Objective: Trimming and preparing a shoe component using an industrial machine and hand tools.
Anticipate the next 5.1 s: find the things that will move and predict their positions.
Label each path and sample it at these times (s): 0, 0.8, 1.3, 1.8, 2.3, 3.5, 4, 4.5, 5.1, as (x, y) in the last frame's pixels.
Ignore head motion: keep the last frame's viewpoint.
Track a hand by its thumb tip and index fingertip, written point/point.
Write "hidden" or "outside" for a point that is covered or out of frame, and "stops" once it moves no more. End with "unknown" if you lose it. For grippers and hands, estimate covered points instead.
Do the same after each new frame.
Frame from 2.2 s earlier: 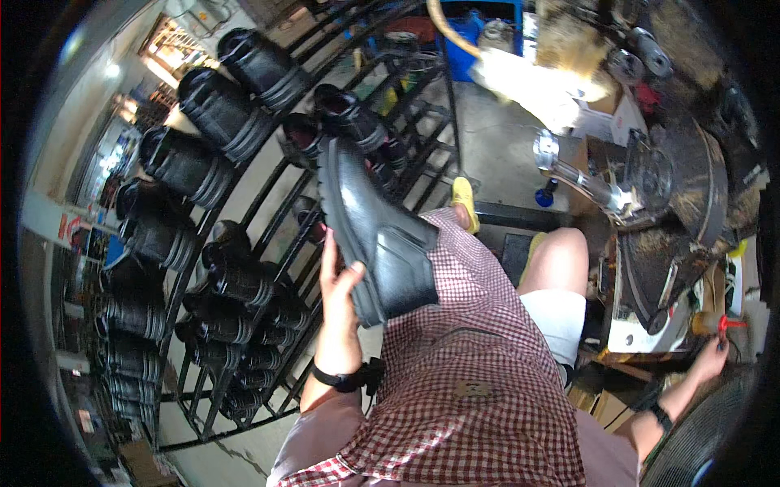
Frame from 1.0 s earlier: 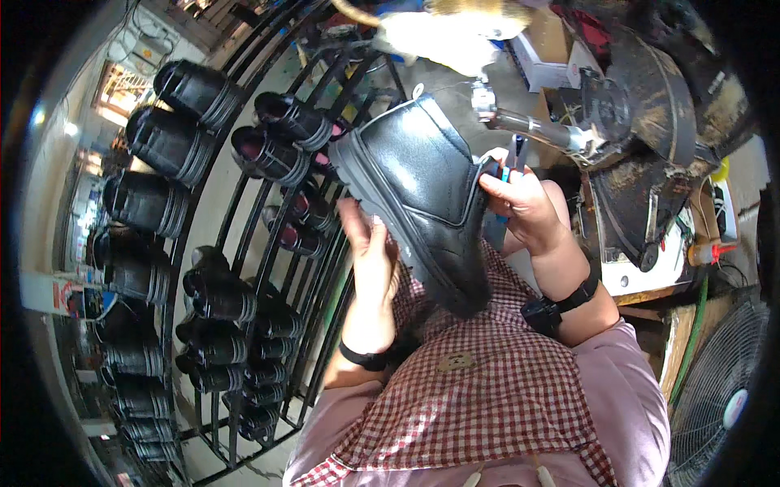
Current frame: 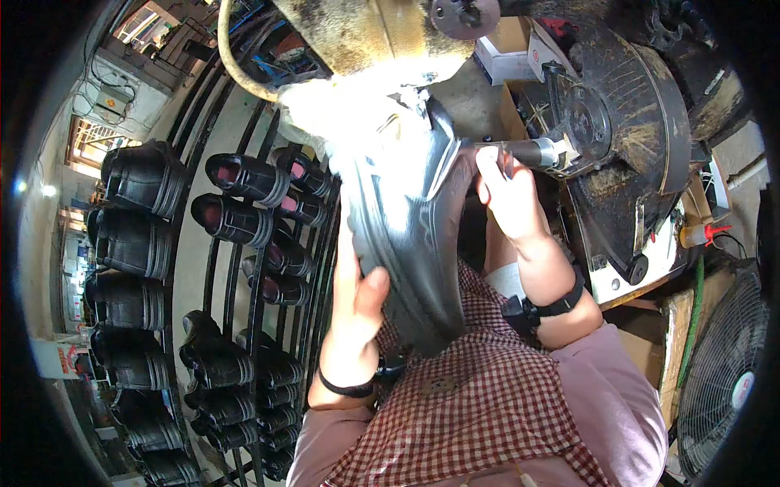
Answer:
black leather ankle boot: (408, 219) (453, 168) (447, 173) (445, 171) (447, 167) (476, 213) (473, 202) (450, 175) (455, 169)
blue-handled thread snips: (505, 164) hidden hidden hidden hidden hidden hidden hidden (553, 209)
left hand: (382, 269)/(365, 204) (460, 227)/(414, 163) (460, 220)/(421, 160) (452, 213)/(417, 153) (435, 185)/(393, 122) (410, 172)/(381, 136) (438, 236)/(407, 171) (400, 166)/(377, 124) (407, 154)/(381, 116)
right hand: (480, 153)/(471, 168) (487, 142)/(471, 109) (483, 146)/(464, 112) (476, 149)/(461, 114) (487, 133)/(472, 99) (513, 196)/(502, 158) (539, 170)/(512, 150) (516, 180)/(501, 143) (574, 215)/(544, 183)

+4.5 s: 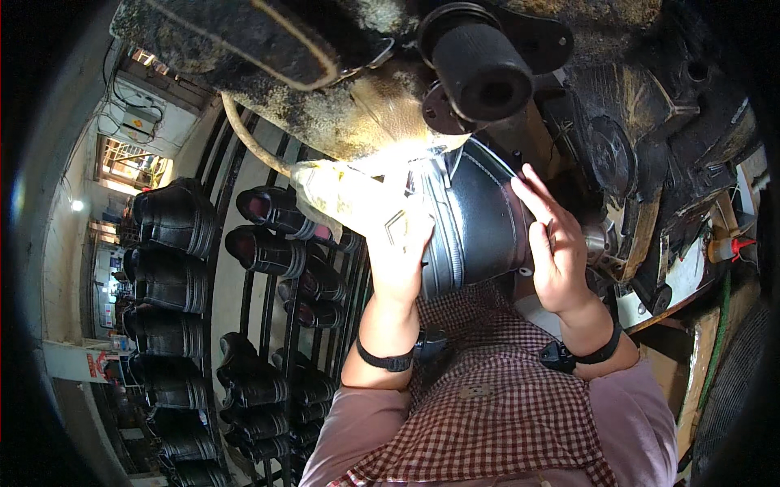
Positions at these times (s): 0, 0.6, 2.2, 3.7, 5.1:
black leather ankle boot: (469, 219) (468, 218) (326, 363) (253, 349) (252, 337)
black leather ankle boot: (264, 252) (264, 252) (264, 252) (264, 252) (391, 265)
blue-handled thread snips: hidden (571, 252) (435, 310) hidden (515, 248)
left hand: (420, 212)/(397, 168) (427, 199)/(400, 157) (333, 368)/(356, 354) (281, 364)/(290, 339) (380, 332)/(342, 280)
right hand: (535, 222)/(519, 184) (590, 263)/(564, 223) (420, 317)/(434, 294) (470, 285)/(480, 261) (499, 243)/(500, 245)

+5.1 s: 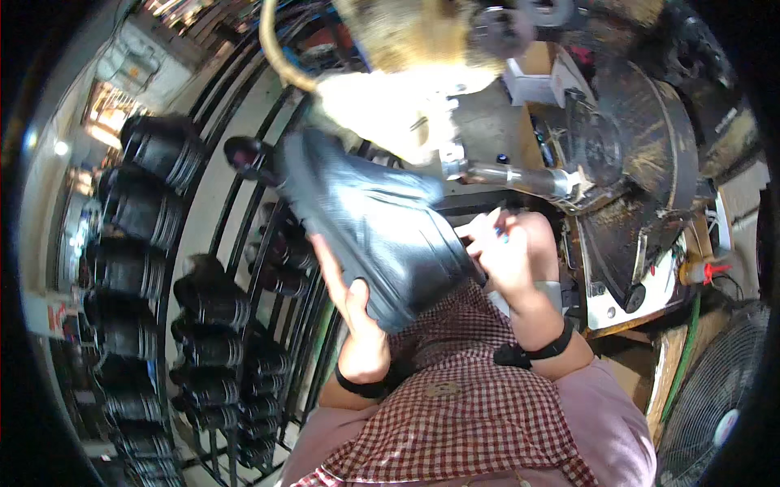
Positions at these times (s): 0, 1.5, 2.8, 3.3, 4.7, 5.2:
black leather ankle boot: (372, 231) (467, 199) (460, 190) (464, 169) (483, 217) (467, 183)
blue-handled thread snips: (501, 228) (546, 204) hidden hidden (555, 235) (531, 233)
left hand: (359, 285)/(326, 230) (387, 168)/(414, 156) (469, 225)/(417, 146) (415, 134)/(443, 116) (441, 223)/(422, 174) (413, 163)/(415, 136)
right hand: (486, 221)/(486, 223) (508, 194)/(528, 200) (507, 162)/(497, 126) (512, 137)/(504, 122) (563, 201)/(530, 185) (544, 201)/(522, 170)

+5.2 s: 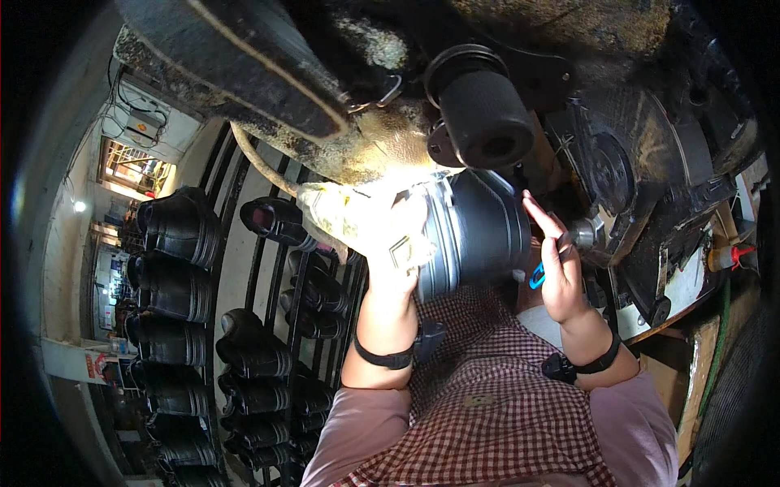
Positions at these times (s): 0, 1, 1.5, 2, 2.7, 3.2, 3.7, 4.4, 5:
black leather ankle boot: (469, 234) (359, 266) (345, 321) (266, 302) stops
black leather ankle boot: (274, 222) (274, 222) (274, 222) (274, 222) (364, 260) (447, 281) (456, 217) (470, 210) (470, 242)
blue-handled thread snips: (542, 270) (444, 296) hidden hidden (459, 264) (509, 273) (522, 256) (544, 226) (554, 225)
left hand: (413, 220)/(410, 191) (381, 305)/(318, 280) (325, 338)/(332, 294) (285, 323)/(306, 304) (428, 293)/(399, 304) (411, 317)/(424, 282) (391, 221)/(404, 196) (407, 214)/(414, 178) (384, 223)/(426, 208)
right hand: (551, 235)/(526, 204) (425, 289)/(435, 285) (449, 325)/(430, 312) (572, 325)/(560, 310) (448, 264)/(451, 283) (491, 294)/(489, 290) (533, 164)/(508, 192) (499, 235)/(508, 221) (515, 225)/(528, 223)

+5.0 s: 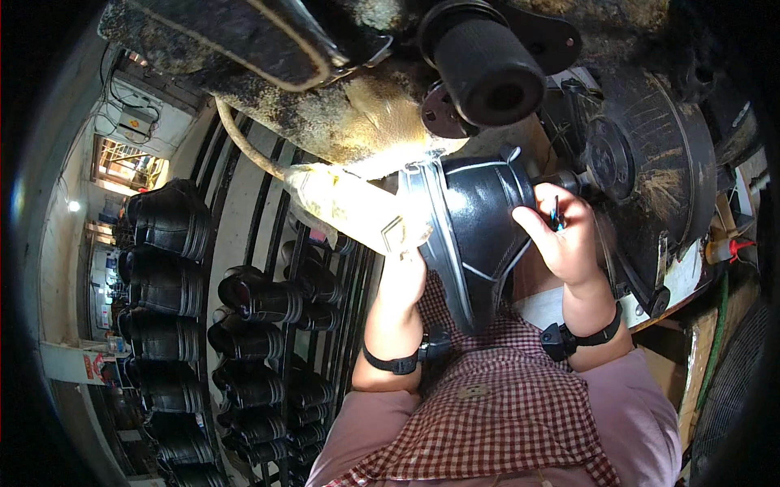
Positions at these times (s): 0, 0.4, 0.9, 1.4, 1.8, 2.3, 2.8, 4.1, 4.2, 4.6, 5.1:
black leather ankle boot: (469, 231) (477, 252) (468, 248) (465, 225) (465, 208) (485, 236) (498, 275) (471, 204) (468, 212) (357, 242) (295, 256)
blue-handled thread snips: (556, 214) (560, 202) hidden hidden hidden hidden hidden (569, 236) (573, 240) (515, 235) (441, 231)
left hand: (382, 211)/(424, 196) (467, 284)/(435, 223) (452, 283)/(433, 220) (457, 286)/(427, 205) (431, 212)/(428, 167) (394, 157)/(429, 144) (406, 186)/(406, 156) (411, 190)/(419, 167) (408, 187)/(418, 164) (370, 283)/(326, 249) (381, 292)/(260, 298)
right hand: (516, 214)/(529, 212) (519, 198)/(520, 187) (538, 183)/(530, 161) (514, 179)/(498, 147) (515, 161)/(505, 144) (528, 227)/(525, 209) (531, 237)/(517, 201) (579, 218)/(560, 208) (575, 248)/(561, 225) (468, 268)/(480, 261) (459, 257)/(451, 232)

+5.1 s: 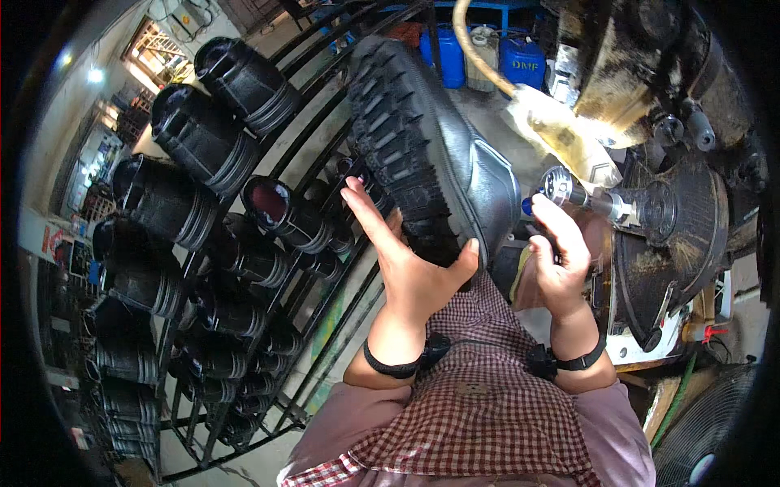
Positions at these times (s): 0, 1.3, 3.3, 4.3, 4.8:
black leather ankle boot: (433, 158) (337, 164) (348, 155) stops
black leather ankle boot: hidden hidden (551, 209) (552, 207) (557, 240)
blue-handled thread snips: (529, 207) (527, 232) (589, 244) (610, 217) (611, 229)
left hand: (463, 238)/(341, 192) (331, 192)/(344, 165) (526, 189)/(521, 163) (508, 184)/(499, 168) (542, 209)/(532, 191)
right hand: (533, 235)/(539, 210) (527, 236)/(528, 216) (550, 244)/(562, 217) (576, 208)/(596, 220) (580, 217)/(592, 211)

